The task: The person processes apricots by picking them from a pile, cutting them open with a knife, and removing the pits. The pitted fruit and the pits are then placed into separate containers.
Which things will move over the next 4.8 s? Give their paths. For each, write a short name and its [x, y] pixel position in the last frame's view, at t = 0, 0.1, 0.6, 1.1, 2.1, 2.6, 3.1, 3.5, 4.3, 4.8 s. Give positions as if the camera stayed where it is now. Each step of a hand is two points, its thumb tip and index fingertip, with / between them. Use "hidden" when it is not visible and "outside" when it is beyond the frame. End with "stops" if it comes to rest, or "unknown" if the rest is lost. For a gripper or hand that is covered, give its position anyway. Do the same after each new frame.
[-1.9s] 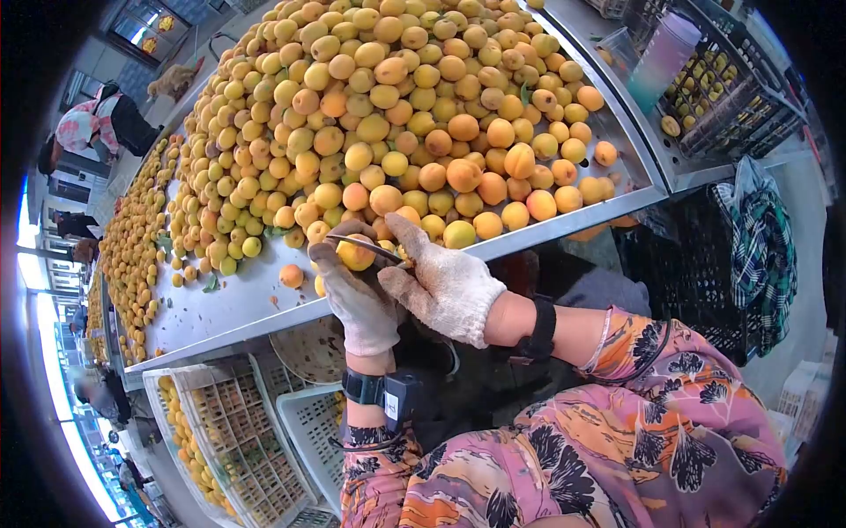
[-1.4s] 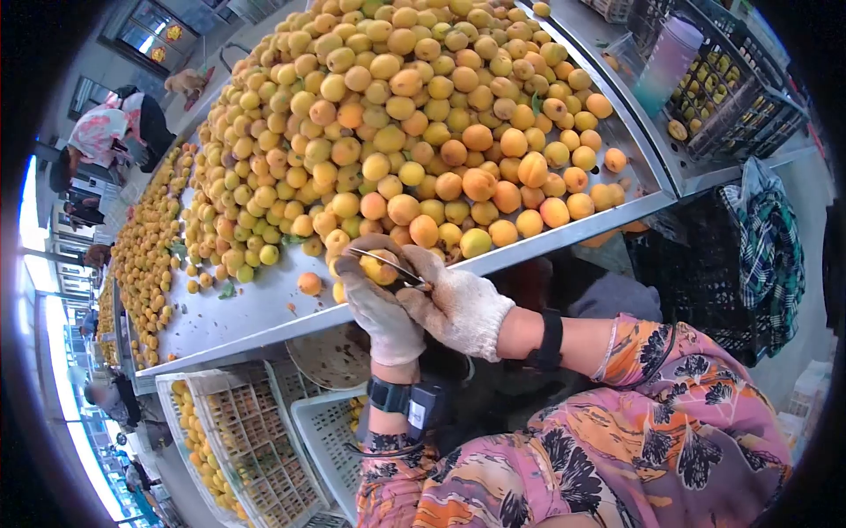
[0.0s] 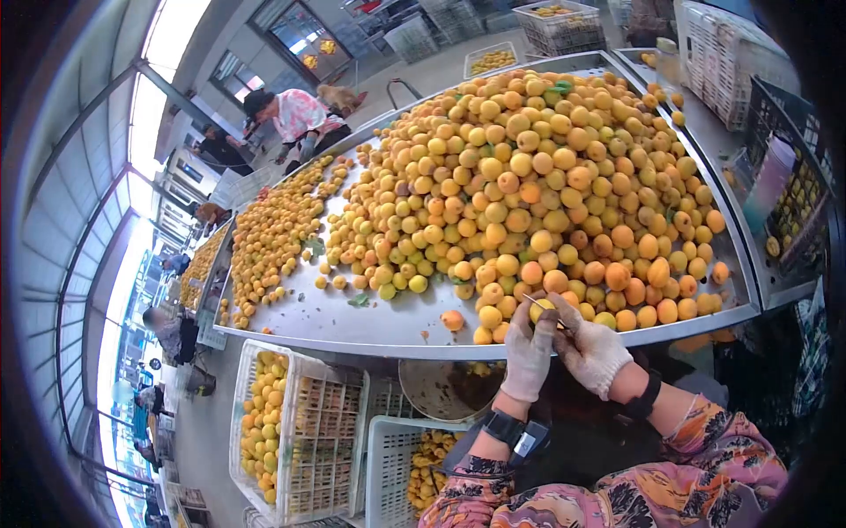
red-handled curved pitting knife: [563, 327] [563, 327] [585, 336] [594, 338] [594, 341] [585, 334] [575, 327] [568, 342] [633, 279] [659, 268]
yellow apricot: [543, 313] [544, 313] [569, 327] [579, 330] [578, 330] [577, 319] [566, 318] [552, 323] [563, 328] [584, 332]
left hand: [548, 311]/[540, 294] [546, 311]/[550, 303] [579, 343]/[569, 320] [585, 340]/[576, 313] [586, 343]/[579, 312] [576, 334]/[580, 313] [545, 310]/[559, 297] [527, 310]/[552, 299] [541, 304]/[576, 308] [571, 317]/[585, 303]
right hand: [555, 343]/[555, 294] [556, 345]/[558, 295] [571, 344]/[577, 327] [581, 353]/[581, 334] [578, 349]/[575, 333] [588, 341]/[588, 306] [577, 329]/[567, 289] [558, 342]/[562, 293] [620, 265]/[603, 262] [662, 234]/[644, 236]

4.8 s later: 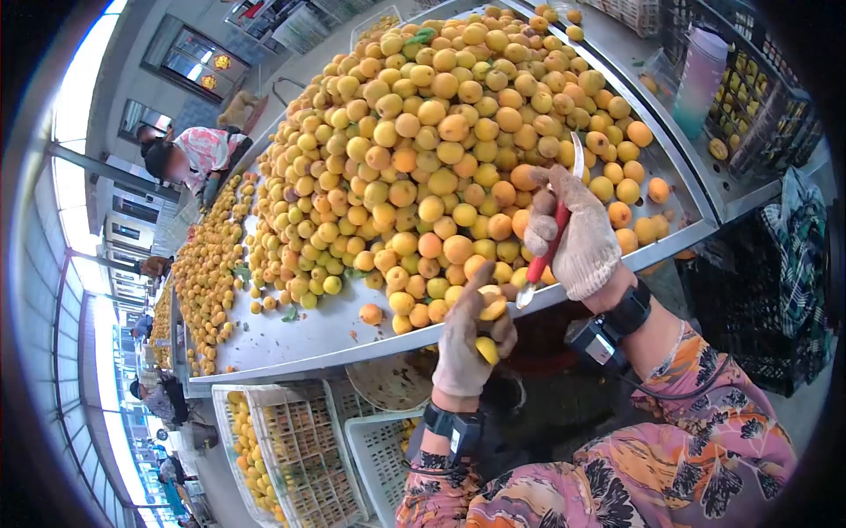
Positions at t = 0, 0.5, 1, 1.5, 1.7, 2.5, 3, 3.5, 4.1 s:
red-handled curved pitting knife: [563, 211] [566, 217] [556, 242] [543, 241] [542, 231] [495, 298] [506, 311] [495, 306] [487, 281]
yellow apricot: [490, 305] [511, 318] [521, 328] [522, 334] [518, 336] [477, 321] [429, 322] hidden hidden
left hand: [467, 294]/[487, 269] [469, 291]/[521, 297] [502, 293]/[520, 302] [503, 295]/[522, 300] [494, 292]/[531, 306] [435, 288]/[483, 279] [399, 294]/[427, 291] [364, 425]/[354, 419] [371, 260]/[360, 259]
right hand: [557, 169]/[534, 177] [567, 175]/[537, 194] [533, 221]/[518, 243] [534, 205]/[515, 232] [539, 191]/[521, 221] [479, 318]/[480, 301] [502, 334]/[496, 323] [491, 323]/[467, 298] [496, 299]/[489, 284]

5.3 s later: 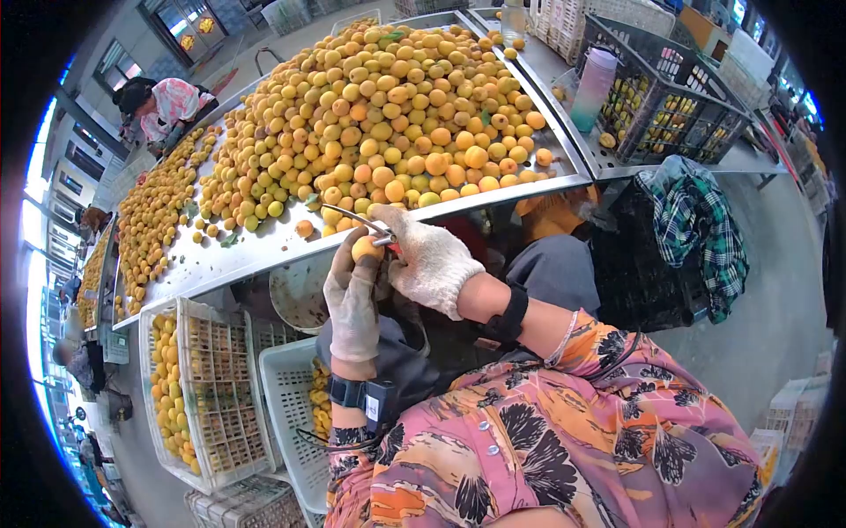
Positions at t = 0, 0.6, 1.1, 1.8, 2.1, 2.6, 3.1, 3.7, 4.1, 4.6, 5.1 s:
red-handled curved pitting knife: [387, 236] [396, 255] [396, 264] [391, 274] [389, 276] [382, 280] [399, 276] [406, 271] [422, 277] [415, 283] [408, 276]
yellow-orange apricot: [366, 249] [376, 273] [361, 270] [349, 269] [351, 268] [333, 263] [361, 264] [370, 263] [393, 272] [401, 283] [395, 283]
left hand: [365, 253]/[367, 231] [382, 277]/[376, 252] [345, 278]/[360, 244] [342, 281]/[343, 244] [352, 275]/[353, 245] [318, 268]/[347, 245] [346, 267]/[358, 250] [373, 267]/[371, 242] [408, 278]/[396, 257] [406, 288]/[403, 265] [377, 271]/[400, 260]
right hand: [401, 261]/[383, 213] [397, 284]/[403, 257] [386, 303]/[374, 281] [397, 291]/[393, 239] [391, 298]/[382, 250] [385, 297]/[382, 251] [398, 293]/[392, 250] [403, 286]/[389, 246] [408, 290]/[405, 261] [415, 303]/[414, 296] [409, 287]/[384, 258]

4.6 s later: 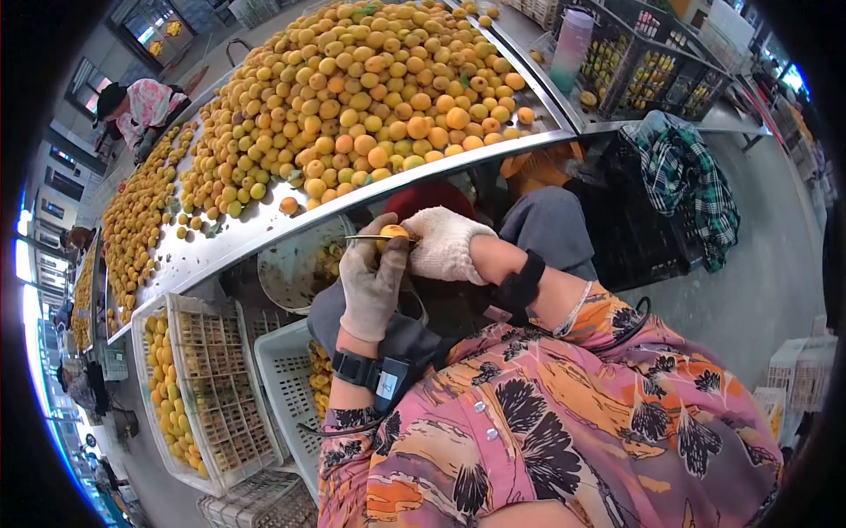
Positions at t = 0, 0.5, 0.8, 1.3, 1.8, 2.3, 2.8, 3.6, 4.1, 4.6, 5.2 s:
red-handled curved pitting knife: [407, 239] [400, 230] [390, 259] [449, 140] [430, 147] [454, 154] [463, 152] [464, 183] [434, 178] [384, 183] [376, 226]
yellow-orange apricot: [393, 238] [387, 239] [364, 241] [390, 252] [413, 248] [419, 256] [417, 250] [296, 369] hidden hidden hidden
orange blushed apricot: [288, 206] [288, 206] [288, 206] [288, 206] [288, 206] [288, 206] [288, 206] [288, 206] [288, 204] [292, 207] [352, 244]
left hand: [398, 242]/[394, 220] [367, 228]/[390, 217] [331, 231]/[354, 209] [366, 227]/[401, 223] [397, 215]/[413, 216] [398, 214]/[426, 229] [408, 213]/[425, 218] [277, 338]/[267, 337] [295, 210]/[286, 201] [276, 219]/[294, 191] [336, 245]/[351, 214]
right hand: [409, 258]/[406, 254] [401, 241]/[374, 214] [398, 265]/[372, 224] [427, 116]/[411, 134] [399, 146]/[389, 158] [456, 113]/[434, 140] [462, 118]/[448, 139] [450, 150]/[454, 160] [424, 172]/[416, 165] [372, 192]/[364, 178] [379, 251]/[364, 192]

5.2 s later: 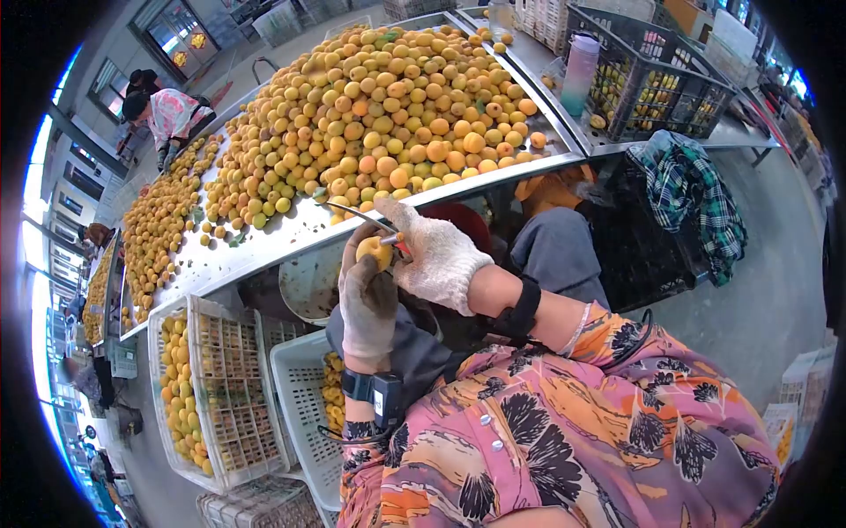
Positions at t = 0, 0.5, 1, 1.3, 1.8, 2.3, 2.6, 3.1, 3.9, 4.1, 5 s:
red-handled curved pitting knife: [397, 238] [399, 256] [402, 260] [399, 258] [398, 256] [398, 262] [406, 248] [399, 251] [409, 249] [418, 251] [423, 256]
orange blushed apricot: [374, 253] [363, 276] [370, 274] [374, 272] [349, 247] [375, 242] [389, 233] [393, 228] [384, 233] [393, 233] [404, 250]
left hand: [359, 252]/[374, 227] [368, 254]/[375, 249] [367, 261]/[380, 255] [355, 247]/[382, 249] [305, 246]/[350, 227] [317, 241]/[364, 210] [328, 240]/[370, 221] [377, 224]/[400, 214] [381, 229]/[387, 218] [390, 230]/[395, 223] [413, 253]/[406, 232]
right hand: [399, 260]/[387, 206] [393, 269]/[377, 230] [377, 288]/[372, 266] [393, 310]/[395, 297] [395, 267]/[394, 225] [408, 274]/[393, 235] [407, 257]/[397, 227] [404, 258]/[396, 229] [417, 261]/[405, 220] [426, 259]/[413, 216] [416, 271]/[414, 247]

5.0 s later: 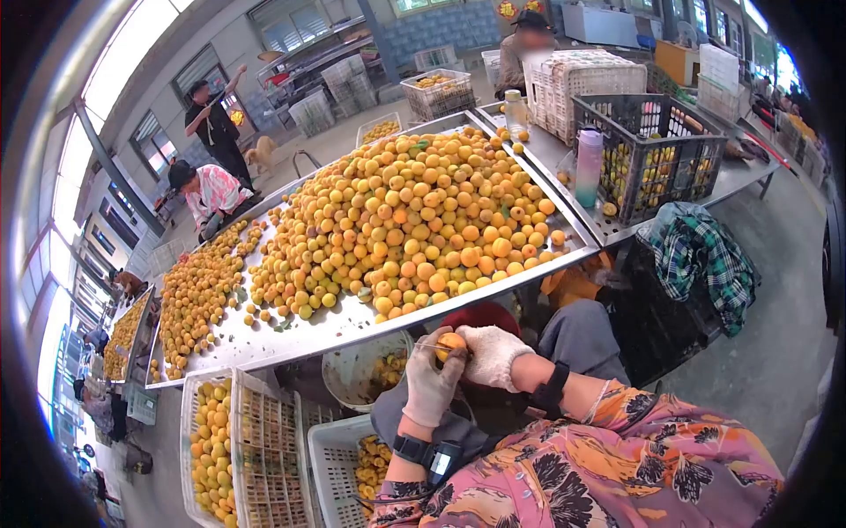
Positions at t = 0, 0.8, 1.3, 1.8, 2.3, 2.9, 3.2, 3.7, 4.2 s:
red-handled curved pitting knife: [463, 351] [484, 324] [477, 316] [493, 297] [506, 278] [496, 286] [492, 289] [500, 293] [510, 285]
orange blushed apricot: [449, 347] [470, 355] [434, 325] [432, 348] [477, 362] [481, 376] [480, 368] [475, 365] [465, 358]
left hand: [456, 349]/[449, 333] [481, 365]/[469, 329] [405, 325]/[418, 305] [407, 335]/[433, 321] [455, 336]/[480, 342] [478, 358]/[481, 348] [485, 359]/[483, 346] [455, 335]/[485, 351] [452, 327]/[470, 331]
right hand: [457, 364]/[454, 344] [460, 340]/[469, 348] [459, 312]/[450, 326] [468, 291]/[462, 291] [489, 266]/[469, 275] [486, 268]/[471, 295] [471, 297]/[464, 310] [499, 264]/[489, 281] [512, 258]/[504, 271]

